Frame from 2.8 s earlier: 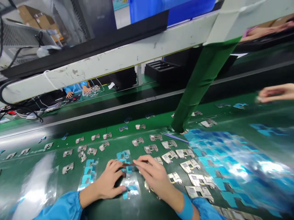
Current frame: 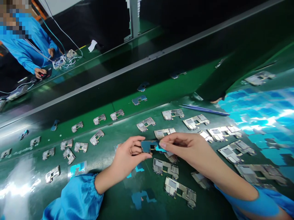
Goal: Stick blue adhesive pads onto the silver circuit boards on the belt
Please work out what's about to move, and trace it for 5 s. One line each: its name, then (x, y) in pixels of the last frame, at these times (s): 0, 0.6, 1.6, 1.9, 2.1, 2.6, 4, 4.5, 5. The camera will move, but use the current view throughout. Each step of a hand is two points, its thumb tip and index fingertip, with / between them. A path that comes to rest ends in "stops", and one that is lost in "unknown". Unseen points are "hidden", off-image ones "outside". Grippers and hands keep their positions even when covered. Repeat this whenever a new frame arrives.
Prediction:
silver circuit board: (152, 147) (153, 146) (158, 146) (158, 145) (160, 145) (163, 146) (108, 105) (103, 109) (103, 109)
blue adhesive pad: (152, 146) (154, 145) (161, 144) (162, 143) (163, 143) (167, 144) (108, 104) (104, 108) (104, 108)
blue adhesive pad: (136, 170) (136, 170) (136, 170) (136, 170) (136, 170) (136, 170) (130, 172) (136, 168) (138, 168)
left hand: (153, 157)/(144, 140) (153, 156)/(144, 141) (152, 156)/(144, 142) (152, 156)/(144, 142) (152, 156)/(144, 142) (152, 156)/(144, 142) (107, 103)/(108, 102) (134, 176)/(133, 169) (133, 173)/(132, 166)
right hand: (159, 143)/(161, 148) (158, 143)/(160, 147) (160, 143)/(160, 148) (160, 144)/(161, 149) (161, 143)/(160, 149) (160, 143)/(161, 149) (142, 172)/(128, 169) (144, 171)/(142, 169) (144, 177)/(140, 170)

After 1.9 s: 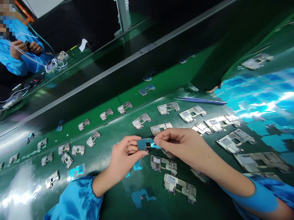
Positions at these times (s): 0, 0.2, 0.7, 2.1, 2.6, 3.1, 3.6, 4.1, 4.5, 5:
silver circuit board: (147, 145) (148, 145) (152, 146) (98, 106) (82, 113) stops
blue adhesive pad: (147, 144) (148, 144) (152, 144) (98, 105) (83, 111) stops
silver circuit board: (84, 124) (84, 124) (84, 124) (84, 124) (84, 124) (84, 124) (84, 124) (105, 117) (132, 143) (139, 161)
blue adhesive pad: (135, 167) (135, 167) (135, 167) (128, 170) (135, 165) (137, 166) (136, 168) (149, 134) (157, 134) (148, 148)
left hand: (149, 153)/(140, 141) (148, 154)/(140, 141) (148, 154)/(140, 141) (100, 104)/(101, 102) (131, 176)/(130, 169) (130, 173)/(130, 166) (139, 187)/(135, 170) (106, 120)/(103, 114) (130, 142)/(123, 132) (143, 162)/(140, 145)
right hand: (156, 141)/(156, 146) (156, 140)/(156, 146) (156, 140)/(157, 146) (140, 171)/(125, 169) (141, 170)/(139, 168) (141, 176)/(137, 170) (152, 178)/(144, 185) (162, 146)/(163, 141) (170, 142)/(166, 139) (153, 154)/(155, 151)

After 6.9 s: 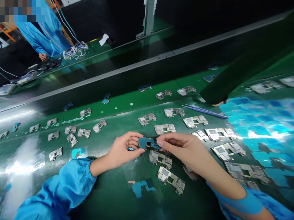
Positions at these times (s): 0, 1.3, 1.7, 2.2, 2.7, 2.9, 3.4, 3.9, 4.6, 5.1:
silver circuit board: (148, 144) (158, 142) (158, 142) (158, 142) (161, 143) (164, 149) (126, 114) stops
blue adhesive pad: (149, 143) (162, 141) (161, 141) (161, 141) (161, 142) (164, 147) (126, 113) stops
silver circuit board: (86, 112) (86, 112) (86, 112) (86, 112) (86, 112) (86, 112) (86, 112) (86, 112) (109, 109) (143, 147)
blue adhesive pad: (143, 187) (143, 187) (143, 187) (143, 187) (143, 187) (143, 187) (130, 180) (134, 157) (155, 133) (148, 138)
left hand: (145, 152)/(143, 138) (145, 151)/(142, 138) (145, 151)/(142, 137) (146, 151)/(142, 138) (146, 152)/(141, 138) (142, 141)/(135, 137) (121, 106)/(121, 107) (134, 160)/(130, 159) (110, 112)/(105, 106) (144, 153)/(139, 139)
right hand: (157, 141)/(156, 143) (159, 141)/(156, 145) (159, 141)/(156, 145) (159, 141)/(157, 145) (155, 144)/(153, 135) (154, 145)/(153, 134) (136, 180)/(131, 170) (142, 161)/(138, 161) (166, 139)/(165, 132) (156, 143)/(158, 138)

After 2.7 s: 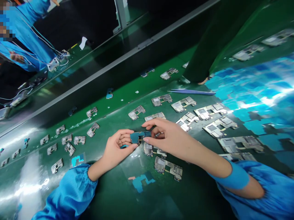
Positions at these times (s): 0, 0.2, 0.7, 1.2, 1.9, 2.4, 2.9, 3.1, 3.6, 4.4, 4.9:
silver circuit board: (140, 137) (138, 143) (141, 91) stops
blue adhesive pad: (140, 136) (138, 141) (141, 90) stops
silver circuit board: (92, 112) (92, 112) (92, 112) (92, 112) (97, 113) (132, 144) stops
blue adhesive pad: (143, 182) (143, 182) (129, 179) (126, 157) (139, 132) (131, 139) (129, 146) (129, 145) stops
left hand: (139, 147)/(133, 134) (131, 137)/(125, 134) (108, 107)/(108, 108) (128, 158)/(126, 157) (100, 115)/(94, 110) (137, 148)/(131, 136) (136, 152)/(132, 136) (136, 151)/(132, 136) stops
right hand: (145, 138)/(143, 129) (143, 139)/(141, 128) (135, 176)/(129, 167) (134, 158)/(132, 157) (149, 131)/(152, 124) (142, 137)/(147, 131) (139, 141)/(144, 141) (139, 140)/(144, 141) (141, 139)/(144, 141) stops

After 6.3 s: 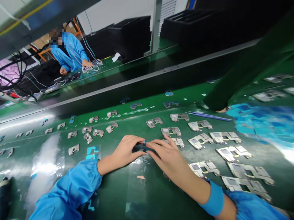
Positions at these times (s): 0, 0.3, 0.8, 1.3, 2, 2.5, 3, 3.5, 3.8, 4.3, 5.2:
silver circuit board: (112, 114) (112, 114) (115, 113) (149, 141) (149, 143) (150, 143) (152, 143) (153, 142) (154, 142) (134, 106) (139, 103)
blue adhesive pad: (142, 147) (142, 148) (154, 137) (157, 134) (149, 142) (150, 142) (152, 141) (154, 141) (154, 141) (134, 106) (139, 102)
left hand: (148, 156)/(146, 143) (149, 161)/(148, 146) (115, 116)/(114, 112) (147, 145)/(145, 135) (152, 153)/(152, 140) (153, 153)/(151, 141) (152, 153)/(150, 141) (153, 153)/(150, 141) (153, 153)/(150, 141) (135, 111)/(131, 105) (140, 143)/(140, 141)
right hand: (151, 149)/(145, 144) (155, 150)/(149, 152) (162, 141)/(162, 142) (165, 136)/(166, 140) (158, 143)/(160, 147) (159, 143)/(161, 148) (159, 142)/(161, 148) (161, 142)/(161, 147) (161, 143)/(162, 147) (158, 146)/(156, 139) (146, 149)/(145, 137)

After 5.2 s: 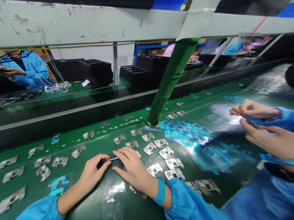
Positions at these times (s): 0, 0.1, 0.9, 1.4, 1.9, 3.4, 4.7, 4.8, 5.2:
silver circuit board: (89, 134) (89, 134) (89, 134) (94, 126) (117, 157) (115, 160) (120, 157) (120, 155) (98, 126)
blue adhesive pad: (112, 159) (107, 159) (118, 161) (115, 153) (122, 148) (122, 164) (119, 162) (119, 160) (100, 125)
left hand: (109, 161)/(110, 160) (108, 161)/(108, 157) (100, 146)/(99, 139) (91, 128)/(88, 127) (112, 161)/(108, 154) (116, 171)/(115, 160) (117, 169)/(113, 160) (115, 167)/(112, 158) (102, 132)/(99, 127)
right hand: (115, 167)/(113, 154) (115, 165)/(116, 152) (121, 157)/(122, 156) (120, 155)/(122, 153) (127, 147)/(128, 145) (124, 159)/(126, 163) (124, 158)/(128, 156) (123, 157)/(127, 155) (122, 164)/(121, 158)

